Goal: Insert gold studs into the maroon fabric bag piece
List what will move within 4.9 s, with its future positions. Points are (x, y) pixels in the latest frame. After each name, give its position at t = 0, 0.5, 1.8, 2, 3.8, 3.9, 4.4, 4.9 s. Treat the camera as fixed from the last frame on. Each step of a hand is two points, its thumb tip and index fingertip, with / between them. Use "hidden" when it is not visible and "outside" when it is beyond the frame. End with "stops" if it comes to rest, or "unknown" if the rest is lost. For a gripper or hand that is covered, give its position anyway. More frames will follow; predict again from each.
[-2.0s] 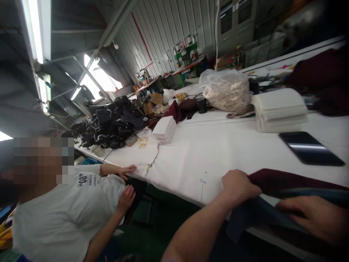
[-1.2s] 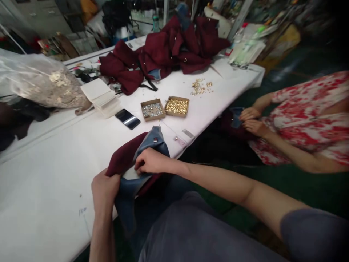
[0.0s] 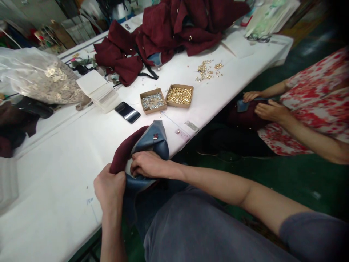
maroon fabric bag piece with blue lining: (139, 159) (140, 158) (148, 158) (149, 158) hidden hidden (155, 172) (153, 181)
gold stud: hidden hidden hidden hidden hidden hidden (180, 89) (128, 175)
left hand: (119, 170)/(120, 170) (122, 169)/(122, 170) (128, 185)/(129, 185) (129, 186)/(131, 181) unknown
right hand: (136, 172)/(133, 174) (134, 168)/(135, 167) (124, 168)/(112, 166) (125, 168)/(126, 167) (176, 99)/(180, 95) (180, 100)/(185, 94) (180, 91)/(180, 92) (133, 170)/(124, 175)

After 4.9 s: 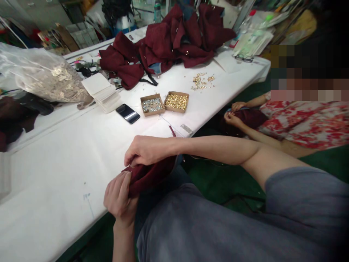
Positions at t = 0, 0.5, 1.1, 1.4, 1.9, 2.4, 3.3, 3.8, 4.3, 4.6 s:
maroon fabric bag piece with blue lining: (152, 173) (153, 173) (150, 173) (149, 173) (148, 172) (149, 163) (152, 160) (151, 162) (154, 162) (151, 167)
gold stud: hidden hidden hidden hidden hidden hidden hidden (176, 104) (133, 134) (128, 155)
left hand: (134, 180)/(133, 173) (135, 175)/(133, 169) (132, 174)/(131, 169) (131, 175)/(131, 170) (130, 173)/(130, 169) (129, 173)/(124, 163) (125, 169)/(127, 166) (126, 170)/(123, 162) (130, 168)/(127, 166) (129, 168)/(126, 166)
right hand: (134, 162)/(126, 167) (133, 162)/(130, 165) (132, 161)/(128, 166) (131, 162)/(130, 168) (133, 160)/(130, 167) (145, 117)/(143, 117) (178, 105)/(179, 102) (176, 106)/(177, 105) (138, 134)/(135, 135) (132, 154)/(129, 157)

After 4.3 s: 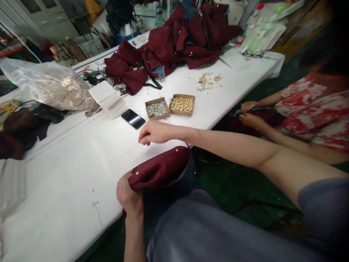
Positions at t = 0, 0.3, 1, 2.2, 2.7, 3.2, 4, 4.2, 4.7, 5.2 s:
maroon fabric bag piece with blue lining: (161, 169) (158, 174) (157, 178) (158, 176) stops
gold stud: (139, 141) (134, 163) (134, 168) (135, 169) stops
right hand: (144, 141)/(141, 142) (138, 161)/(136, 164) (138, 164)/(134, 168) (141, 166)/(136, 171) (141, 169)/(138, 171) (140, 166)/(138, 172) (140, 166)/(137, 169) (140, 165)/(137, 168) (140, 166)/(136, 171) (148, 163)/(138, 173)

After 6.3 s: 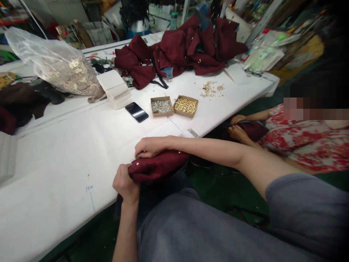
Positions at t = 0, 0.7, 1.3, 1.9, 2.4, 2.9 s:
gold stud: (137, 163) (137, 163) (138, 164) (134, 159) stops
left hand: (135, 165)/(133, 167) (133, 165)/(132, 167) (134, 166)/(133, 167) (132, 164)/(132, 157) (140, 161)/(142, 159) (137, 163)/(134, 156)
right hand: (141, 156)/(138, 161) (140, 156)/(136, 158) (141, 154)/(138, 156) (138, 155)/(137, 153) (137, 153)/(138, 151) (138, 147)/(139, 148)

